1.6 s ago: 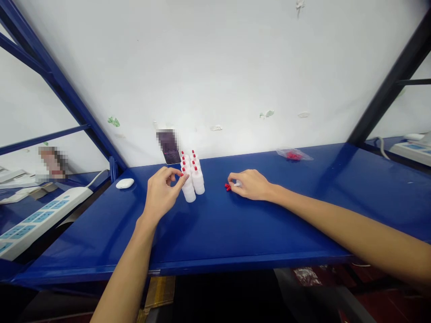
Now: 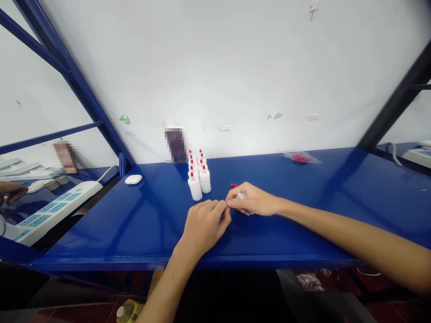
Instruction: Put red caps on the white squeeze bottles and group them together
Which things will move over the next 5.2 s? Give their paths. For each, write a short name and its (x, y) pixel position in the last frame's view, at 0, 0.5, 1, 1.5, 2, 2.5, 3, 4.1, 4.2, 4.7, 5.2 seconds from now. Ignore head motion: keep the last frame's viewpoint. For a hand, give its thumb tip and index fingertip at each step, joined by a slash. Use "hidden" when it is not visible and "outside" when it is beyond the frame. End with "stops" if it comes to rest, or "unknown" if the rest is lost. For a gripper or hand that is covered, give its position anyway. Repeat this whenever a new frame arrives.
white nozzle lid: (241, 196) (241, 198) (236, 209) (234, 209) (237, 210) (222, 203) (211, 197) stops
small red cap: (229, 198) (225, 206) (226, 206) (227, 206) hidden hidden hidden (208, 189) stops
small red cap: hidden hidden hidden hidden hidden hidden hidden (222, 189) (222, 189) (223, 193) (222, 199)
left hand: (225, 208)/(221, 217) (223, 209)/(221, 217) (223, 205)/(223, 216) (225, 205)/(226, 213) (229, 208)/(232, 209) (230, 212)/(234, 210) (215, 203)/(210, 201) (216, 280)/(218, 267) (224, 267)/(222, 259) (225, 213)/(216, 235) (220, 204)/(223, 201)
right hand: (227, 206)/(228, 212) (227, 213)/(229, 214) (224, 220)/(239, 219) (229, 217)/(236, 217) (227, 198)/(237, 217) (227, 208)/(236, 219) (236, 184)/(238, 184) (233, 193)/(229, 188) (232, 192)/(224, 186) (227, 195)/(225, 195) (221, 198)/(226, 209)

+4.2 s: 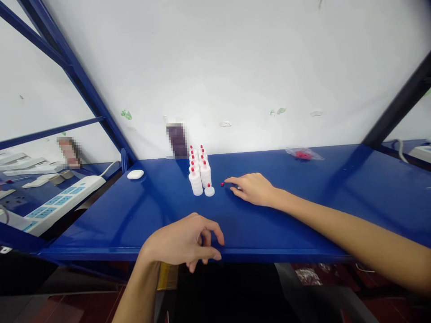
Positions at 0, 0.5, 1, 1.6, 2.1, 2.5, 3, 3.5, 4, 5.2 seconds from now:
white nozzle lid: hidden hidden (243, 203) (223, 195) (208, 188) (196, 184) (208, 186) stops
small red cap: (222, 184) (224, 189) (222, 195) (229, 207) (212, 191) (200, 179) (207, 181) stops
small red cap: hidden hidden hidden hidden hidden hidden (233, 181) (226, 196) (233, 212) hidden
left hand: (223, 260)/(222, 252) (225, 208)/(217, 229) (221, 199)/(223, 196) (226, 213)/(233, 209) (230, 214)/(235, 209) (203, 184)/(202, 183) (208, 184)/(205, 182) (223, 204)/(219, 206) (227, 217)/(228, 218) (227, 212)/(230, 206)
right hand: (232, 188)/(225, 182) (227, 190)/(226, 190) (222, 193)/(227, 204) (222, 212)/(218, 198) (227, 211)/(218, 203) (229, 187)/(225, 181) (238, 183)/(235, 179) (226, 197)/(228, 198) (224, 216)/(231, 215) (227, 211)/(210, 195)

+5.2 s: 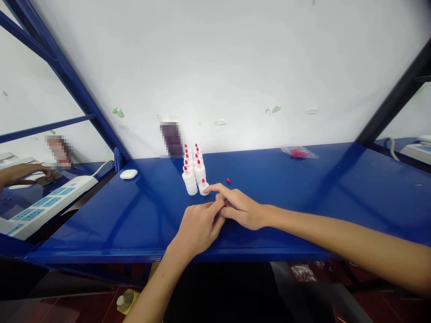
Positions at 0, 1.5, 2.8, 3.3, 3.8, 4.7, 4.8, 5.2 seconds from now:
left hand: (222, 211)/(225, 206) (225, 214)/(224, 213) (200, 180)/(196, 180) (220, 208)/(216, 211) (218, 208)/(215, 210) (227, 218)/(224, 219) (230, 219)/(225, 219) (226, 215)/(228, 211)
right hand: (221, 211)/(204, 194) (222, 214)/(208, 206) (232, 184)/(229, 180) (232, 182)/(230, 184) (218, 205)/(210, 191) (225, 220)/(205, 202) (226, 218)/(206, 201) (227, 218)/(212, 201)

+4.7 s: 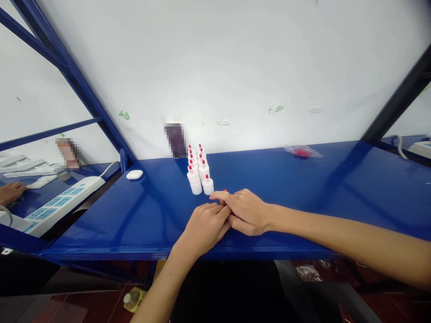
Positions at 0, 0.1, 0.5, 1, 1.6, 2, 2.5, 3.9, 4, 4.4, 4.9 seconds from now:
small red cap: hidden hidden (230, 201) (197, 169) (204, 172) stops
small red cap: hidden hidden hidden (233, 201) (228, 199) (225, 202) (233, 210) (224, 199) (223, 201) (221, 202) (217, 203)
left hand: (232, 216)/(228, 218) (235, 218)/(229, 217) (231, 213)/(233, 210) (201, 176)/(199, 175) (206, 175)/(202, 175) (207, 186)/(204, 183) (226, 207)/(224, 202) (225, 202)/(227, 200) (225, 203)/(227, 200) (221, 199)/(222, 210) (215, 196)/(218, 211)
right hand: (230, 219)/(210, 200) (231, 217)/(211, 200) (232, 217)/(217, 200) (238, 179)/(233, 174) (235, 203)/(233, 201) (231, 203)/(230, 203) (227, 195)/(226, 197) (234, 205)/(226, 199) (233, 206)/(226, 200) (226, 204)/(225, 197) (222, 201)/(221, 194)

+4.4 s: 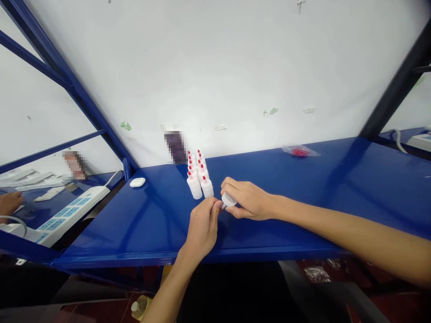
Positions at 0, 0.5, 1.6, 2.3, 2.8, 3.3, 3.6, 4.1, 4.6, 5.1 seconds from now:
white nozzle lid: (228, 199) (225, 200) (228, 196) (227, 198) (221, 193) (205, 172) (206, 177) stops
small red cap: (220, 206) (216, 207) hidden hidden (213, 196) (202, 165) (204, 170) stops
left hand: (220, 203)/(222, 213) (214, 200)/(217, 215) (227, 205)/(231, 213) (228, 206)/(228, 216) (218, 199)/(218, 208) (218, 205)/(213, 187) (218, 205)/(211, 186) (229, 211)/(232, 207) (224, 317)/(231, 310) (203, 205)/(205, 209)
right hand: (225, 208)/(224, 201) (221, 205)/(220, 198) (223, 210)/(233, 198) (223, 212)/(230, 201) (223, 197)/(216, 189) (204, 177)/(201, 170) (205, 182)/(202, 176) (205, 184)/(203, 175) (206, 188)/(204, 177) (215, 176)/(226, 183)

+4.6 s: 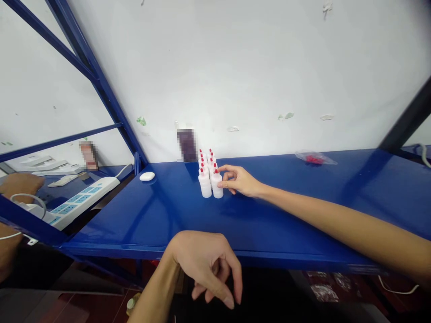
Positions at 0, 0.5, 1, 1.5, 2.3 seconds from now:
white nozzle lid: (218, 195) (218, 195) (218, 195) (225, 197) (258, 196)
white nozzle lid: (218, 190) (218, 190) (218, 190) (224, 193) (258, 192)
white nozzle lid: (217, 186) (217, 186) (217, 186) (224, 188) (258, 187)
white nozzle lid: (216, 181) (216, 181) (216, 181) (223, 184) (259, 183)
white nozzle lid: (216, 177) (216, 178) (216, 178) (223, 179) (258, 177)
small red cap: (215, 170) (215, 171) (215, 171) (223, 173) (258, 170)
left hand: (236, 319)/(241, 313) (214, 202)/(214, 208) (216, 207)/(214, 197) (219, 208)/(218, 192) (246, 208)/(234, 222)
right hand: (218, 186)/(215, 175) (227, 175)/(237, 183) (232, 172)/(234, 178) (221, 184)/(222, 178) (253, 177)/(250, 181)

